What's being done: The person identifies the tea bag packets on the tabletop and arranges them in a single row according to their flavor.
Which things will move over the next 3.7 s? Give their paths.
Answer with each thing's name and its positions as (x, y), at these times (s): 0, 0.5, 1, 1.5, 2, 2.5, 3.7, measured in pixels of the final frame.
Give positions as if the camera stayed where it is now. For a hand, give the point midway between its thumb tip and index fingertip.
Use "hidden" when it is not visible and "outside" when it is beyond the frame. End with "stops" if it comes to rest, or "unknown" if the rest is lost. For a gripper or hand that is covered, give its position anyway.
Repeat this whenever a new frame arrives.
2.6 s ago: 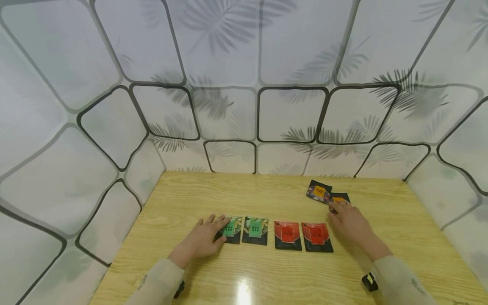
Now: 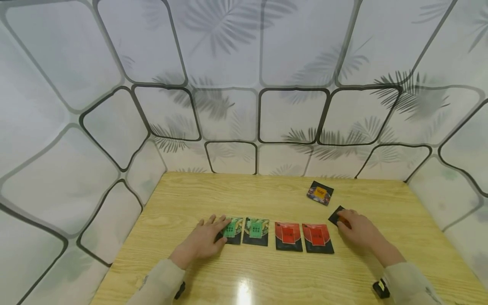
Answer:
dark tea bag packet with orange label: (343, 219) (343, 219) (343, 219) (343, 219) (344, 220) (345, 222) (347, 230)
right hand: (338, 218) (341, 219) (341, 219) (342, 217) (341, 218) (337, 219) (339, 228)

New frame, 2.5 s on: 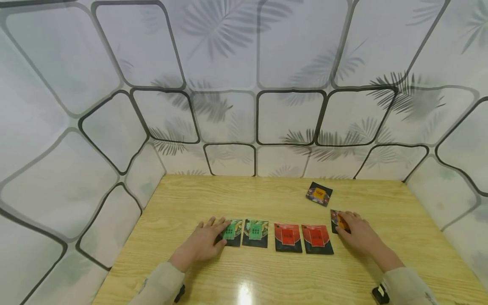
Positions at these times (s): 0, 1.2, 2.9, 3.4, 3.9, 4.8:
dark tea bag packet with orange label: (344, 223) (346, 231) (350, 239) stops
right hand: (336, 220) (338, 229) (338, 229) (328, 210) (322, 203) (318, 195)

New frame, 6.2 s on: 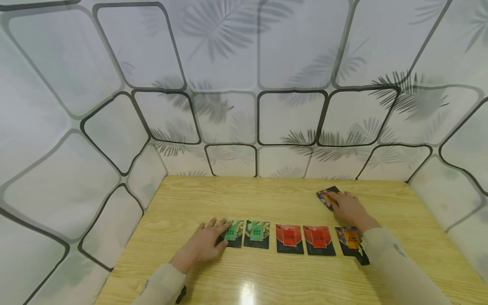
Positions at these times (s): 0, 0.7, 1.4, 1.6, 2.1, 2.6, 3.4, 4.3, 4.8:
dark tea bag packet with orange label: (331, 198) (335, 199) (340, 204) (343, 206) (349, 210) (359, 213) (370, 222) (375, 232) (377, 237)
right hand: (328, 198) (330, 198) (335, 203) (339, 205) (346, 206) (355, 210) (365, 216) (368, 225) (370, 229)

